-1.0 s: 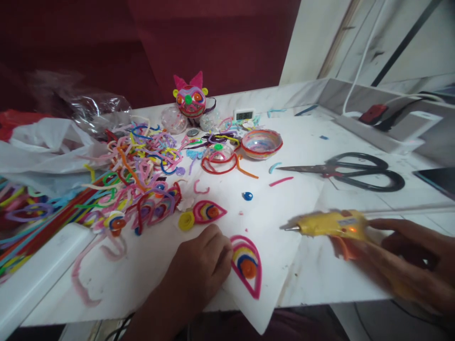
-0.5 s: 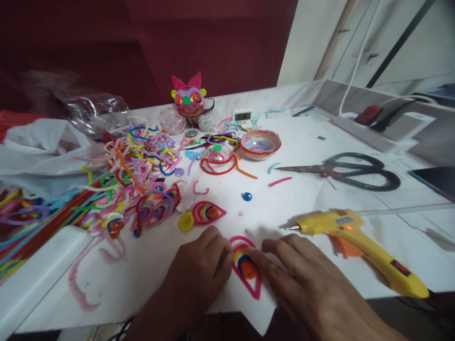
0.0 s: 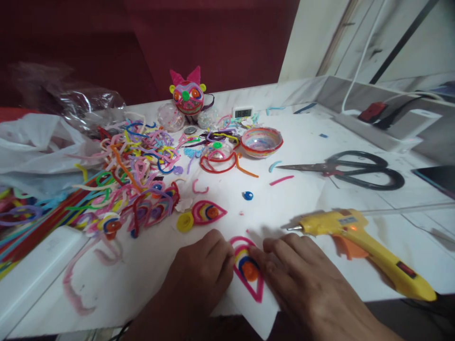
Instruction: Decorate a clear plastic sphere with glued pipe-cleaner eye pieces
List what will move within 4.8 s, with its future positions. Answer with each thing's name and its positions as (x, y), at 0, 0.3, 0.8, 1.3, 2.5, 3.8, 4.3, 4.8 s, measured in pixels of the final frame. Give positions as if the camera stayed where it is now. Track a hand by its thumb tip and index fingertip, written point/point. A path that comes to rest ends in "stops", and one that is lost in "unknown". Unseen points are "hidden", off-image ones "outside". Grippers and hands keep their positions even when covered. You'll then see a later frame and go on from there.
left hand: (231, 253)/(233, 262) (231, 259)/(236, 261) (234, 276)/(240, 259) (233, 278)/(241, 265) (234, 281)/(241, 258) (230, 280)/(234, 260) (221, 275)/(231, 260) (225, 280)/(229, 263)
right hand: (262, 270)/(248, 254) (268, 273)/(249, 249) (267, 275)/(251, 254) (273, 280)/(253, 264) (269, 267)/(253, 270) (266, 276)/(253, 271) (267, 268)/(253, 270) unknown

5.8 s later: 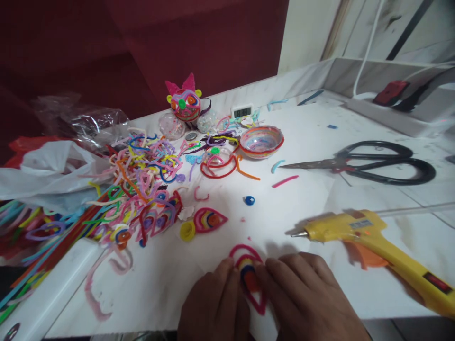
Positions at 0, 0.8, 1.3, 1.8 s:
right hand: (270, 290)/(255, 276) (261, 301)/(247, 265) (257, 294)/(247, 267) (252, 283)/(250, 273)

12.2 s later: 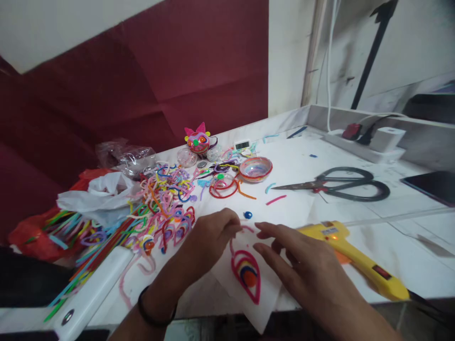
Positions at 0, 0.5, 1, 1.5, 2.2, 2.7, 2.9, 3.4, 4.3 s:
short pink pipe cleaner: (242, 228) (241, 247) (240, 258) (241, 259) (247, 263) (238, 255) stops
left hand: (239, 226)/(236, 234) (248, 252)/(242, 249) (235, 259)/(240, 277) (235, 269)/(237, 289) (245, 266)/(250, 290) (229, 262)/(234, 265) (231, 264)/(237, 264) stops
right hand: (262, 239)/(255, 229) (258, 246)/(250, 243) (252, 264)/(250, 277) (258, 272)/(250, 279) (265, 270)/(257, 275) (255, 261)/(248, 262) (255, 258)/(245, 260) (253, 260)/(244, 262) (253, 263)/(245, 259)

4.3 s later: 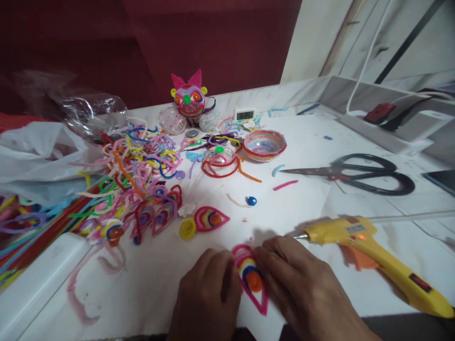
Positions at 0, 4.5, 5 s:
short pink pipe cleaner: (244, 254) (279, 256) (277, 253)
left hand: (231, 266)/(237, 266) (301, 243)/(269, 257) (297, 241)/(269, 254)

